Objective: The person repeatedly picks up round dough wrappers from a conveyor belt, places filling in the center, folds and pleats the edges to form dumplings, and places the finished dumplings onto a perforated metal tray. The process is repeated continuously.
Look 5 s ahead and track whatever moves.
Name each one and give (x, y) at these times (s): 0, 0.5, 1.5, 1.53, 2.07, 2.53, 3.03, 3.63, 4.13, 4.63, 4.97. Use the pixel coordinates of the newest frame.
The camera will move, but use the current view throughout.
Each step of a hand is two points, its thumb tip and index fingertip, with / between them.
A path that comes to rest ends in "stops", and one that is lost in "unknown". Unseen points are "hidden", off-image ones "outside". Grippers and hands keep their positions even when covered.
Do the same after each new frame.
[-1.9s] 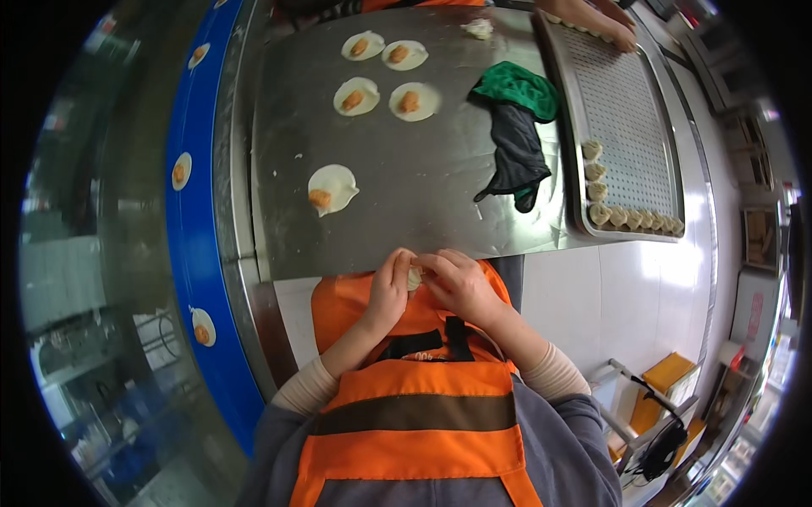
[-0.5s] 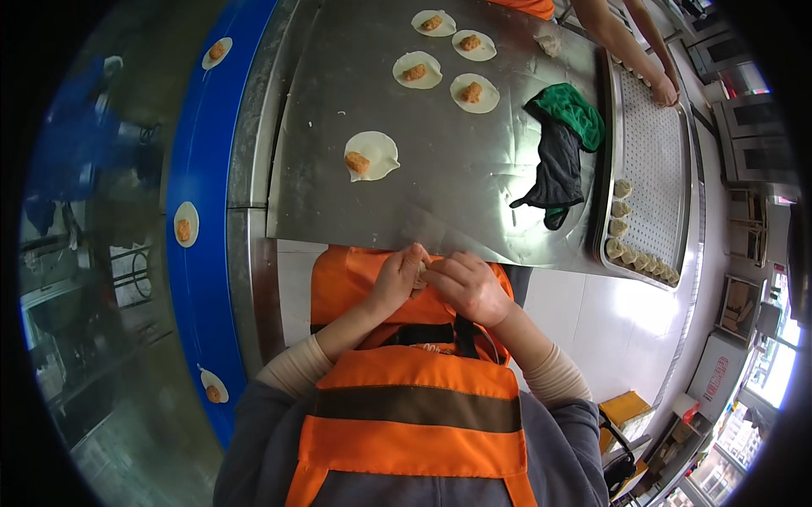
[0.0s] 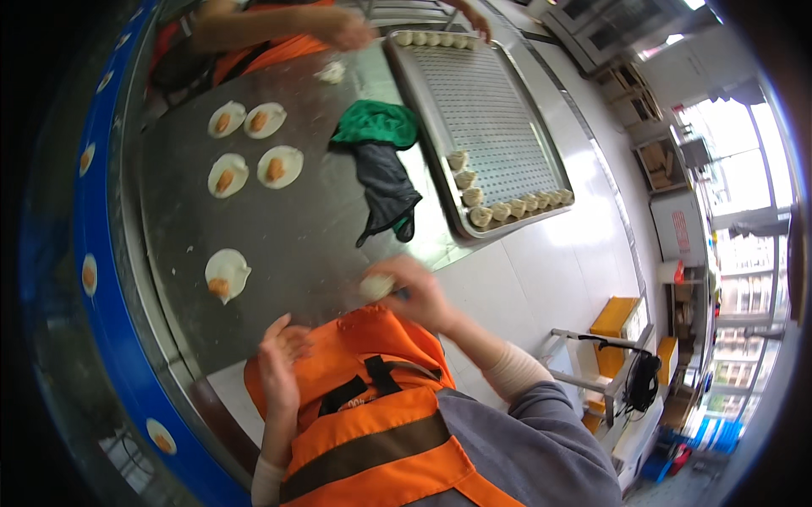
pleated dumpling: (376, 286) (485, 185) (495, 209) (494, 205) hidden hidden hidden hidden hidden hidden (492, 199)
dumpling wrapper with filling: (86, 158) (86, 158) (86, 158) (86, 158) (86, 158) (86, 158) outside outside (243, 488) (230, 474) (235, 444)
dumpling wrapper with filling: (104, 81) (104, 81) (104, 81) (104, 81) (104, 81) (104, 81) (104, 81) (104, 81) (182, 456) (164, 334) (214, 218)
left hand: (259, 342)/(285, 318) (247, 289)/(275, 286) (198, 393)/(216, 381) (198, 391)/(216, 379) (208, 433)/(208, 426) (211, 477)/(199, 481) (225, 486)/(220, 492) outside/(235, 503) (241, 487)/(238, 478) (229, 472)/(228, 462) (228, 449)/(226, 433)
right hand: (381, 296)/(374, 274) (460, 193)/(470, 176) (493, 200)/(490, 196) (495, 202)/(492, 196) (360, 237)/(345, 231) (295, 339)/(287, 344) (293, 343)/(286, 347) (196, 381)/(189, 384) (174, 423)/(174, 420) (162, 315)/(158, 308) (228, 212)/(225, 205)

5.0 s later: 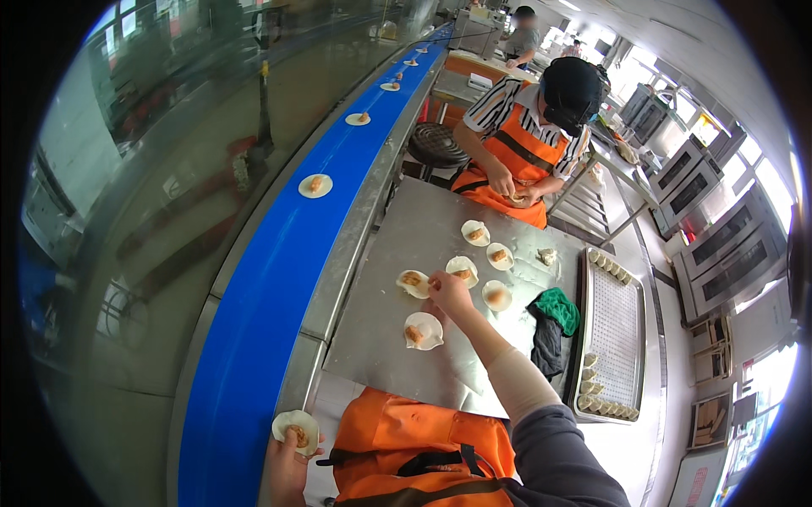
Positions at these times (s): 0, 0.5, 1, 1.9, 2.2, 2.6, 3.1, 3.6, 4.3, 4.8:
dumpling wrapper with filling: (296, 432) (321, 403) (322, 409) (338, 410) (352, 400) (343, 395) (321, 405) (338, 402) (347, 395) (327, 392)
dumpling wrapper with filling: (415, 283) (490, 352) stops
dumpling wrapper with filling: (315, 186) (315, 186) (315, 186) (361, 271) (454, 306) (473, 321) stops
dumpling wrapper with filling: (358, 119) (358, 119) (358, 119) (358, 119) (358, 119) (358, 119) (273, 253) (361, 259) (439, 286) (439, 286)
dumpling wrapper with filling: (390, 86) (390, 86) (390, 86) (390, 86) (390, 86) (390, 86) (390, 86) (390, 86) (390, 86) (289, 241)
left hand: (291, 431)/(297, 419) (327, 409)/(331, 396) (320, 408)/(329, 398) (342, 415)/(342, 402) (356, 409)/(356, 396) (351, 399)/(354, 391) (330, 411)/(330, 402) (344, 412)/(345, 400) (354, 404)/(354, 391) (335, 398)/(339, 392)
right hand: (433, 289)/(432, 282) (508, 359)/(508, 354) (365, 261)/(365, 254) (385, 275)/(385, 267) (473, 318)/(473, 311) (410, 265)/(407, 257) (289, 244)/(291, 242) (385, 267)/(387, 264) (350, 212)/(347, 210) (304, 230)/(307, 228)

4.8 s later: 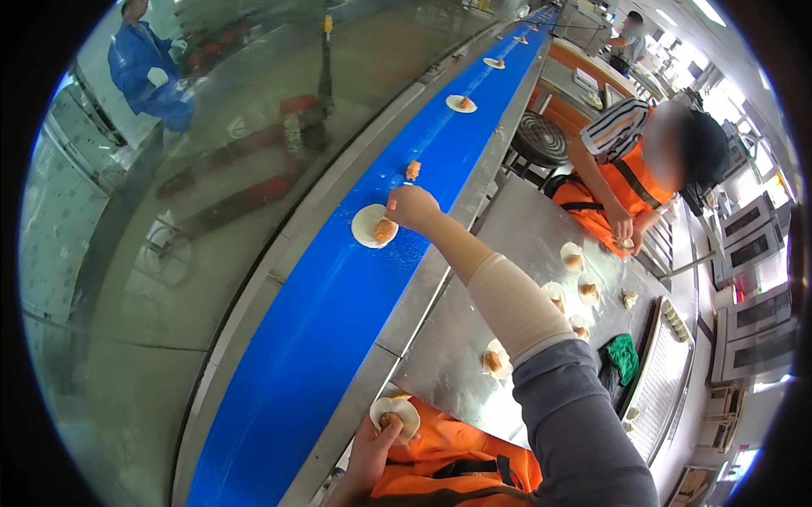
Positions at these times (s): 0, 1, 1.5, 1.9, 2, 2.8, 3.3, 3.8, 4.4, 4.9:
dumpling wrapper with filling: (395, 418) (476, 428) (496, 440) (498, 438) (491, 441) (487, 450) stops
dumpling wrapper with filling: (374, 226) (517, 269) stops
left hand: (398, 419)/(401, 409) (480, 433)/(477, 414) (502, 439)/(501, 432) (498, 433)/(499, 429) (492, 436)/(494, 429) stops
right hand: (391, 213)/(394, 210) (498, 410)/(489, 400) (510, 435)/(508, 433) (515, 436)/(518, 428) (507, 438)/(509, 430) (507, 452)/(510, 448) (505, 449)/(507, 443) (498, 451)/(499, 446) (499, 452)/(502, 444) (502, 453)/(506, 445)

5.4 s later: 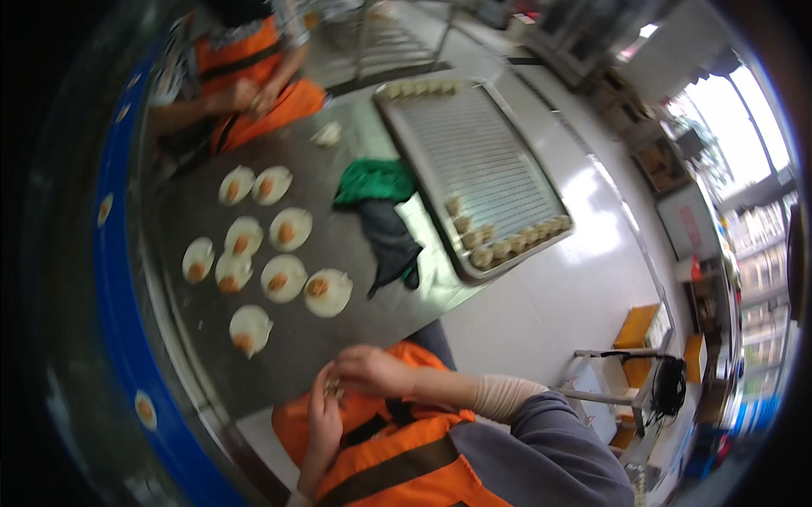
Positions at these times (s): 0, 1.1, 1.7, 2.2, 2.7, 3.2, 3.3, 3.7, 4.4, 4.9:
dumpling wrapper with filling: (334, 387) (336, 388) (339, 391) (336, 390) (340, 389) (333, 385) (339, 381) (496, 227) (505, 230) (505, 230)
left hand: (330, 388)/(332, 368) (316, 369)/(338, 374) (322, 372)/(343, 378) (323, 375)/(341, 375) (329, 374)/(345, 381) (304, 375)/(332, 357) (308, 371)/(336, 346) (306, 371)/(339, 359) (318, 356)/(325, 347) (326, 297)/(314, 278)
right hand: (343, 389)/(336, 378) (351, 382)/(342, 377) (353, 387)/(346, 384) (354, 386)/(343, 383) (359, 388)/(348, 387) (352, 396)/(328, 376) (355, 395)/(332, 375) (486, 239)/(488, 221) (499, 228)/(497, 203) (343, 271)/(341, 265)

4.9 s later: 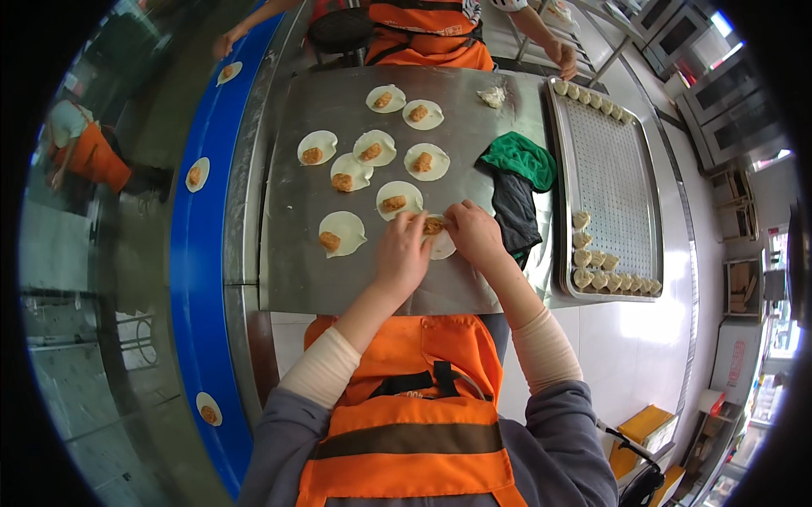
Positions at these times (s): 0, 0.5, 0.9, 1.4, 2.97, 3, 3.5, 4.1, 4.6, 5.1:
dumpling wrapper with filling: (436, 236) (446, 254) (443, 280) (425, 320) (418, 330) (417, 329) (417, 333) (416, 331) (415, 322) (406, 327)
left hand: (427, 239)/(425, 216) (439, 250)/(432, 235) (421, 265)/(442, 259) (428, 312)/(431, 306) (427, 332)/(433, 317) (426, 331)/(433, 316) (419, 328)/(430, 319) (415, 330)/(428, 312) (411, 329)/(422, 308) (396, 306)/(414, 316)
right hand: (452, 224)/(453, 217) (460, 238)/(465, 241) (447, 269)/(445, 263) (439, 309)/(435, 301) (430, 323)/(429, 318) (430, 324)/(428, 318) (429, 327)/(427, 321) (427, 325)/(425, 318) (422, 325)/(423, 316) (418, 324)/(415, 315)

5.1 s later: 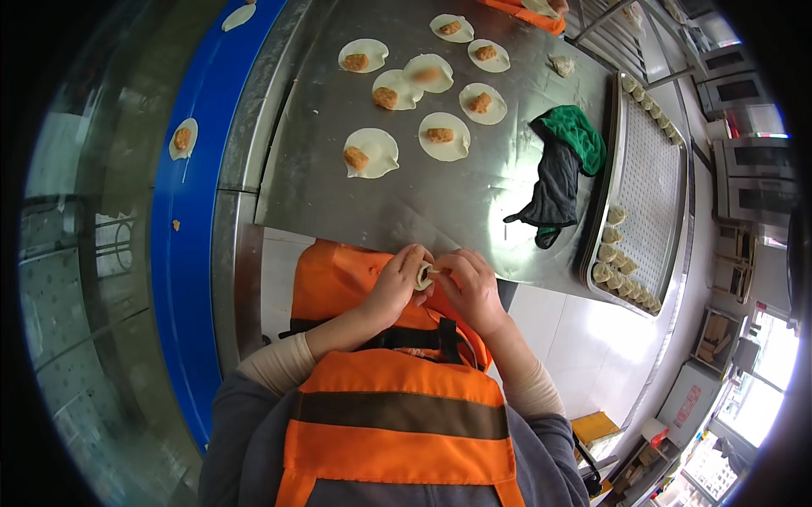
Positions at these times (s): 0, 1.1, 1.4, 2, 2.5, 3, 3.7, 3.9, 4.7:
dumpling wrapper with filling: (424, 274) (426, 275) (426, 275) (422, 276) (428, 276) (604, 265) (637, 276) stops
left hand: (417, 248)/(432, 263) (427, 253)/(430, 265) (430, 250)/(431, 267) (428, 255)/(430, 269) (424, 254)/(430, 269) (436, 248)/(462, 243) (303, 168)/(313, 160) (336, 158)/(328, 139) (364, 147)/(360, 122)
right hand: (438, 274)/(439, 264) (440, 279)/(440, 271) (440, 288)/(438, 278) (440, 289)/(436, 278) (440, 294)/(437, 274) (571, 267)/(590, 248) (629, 278)/(636, 266) (638, 273)/(647, 257) (589, 258)/(590, 245)

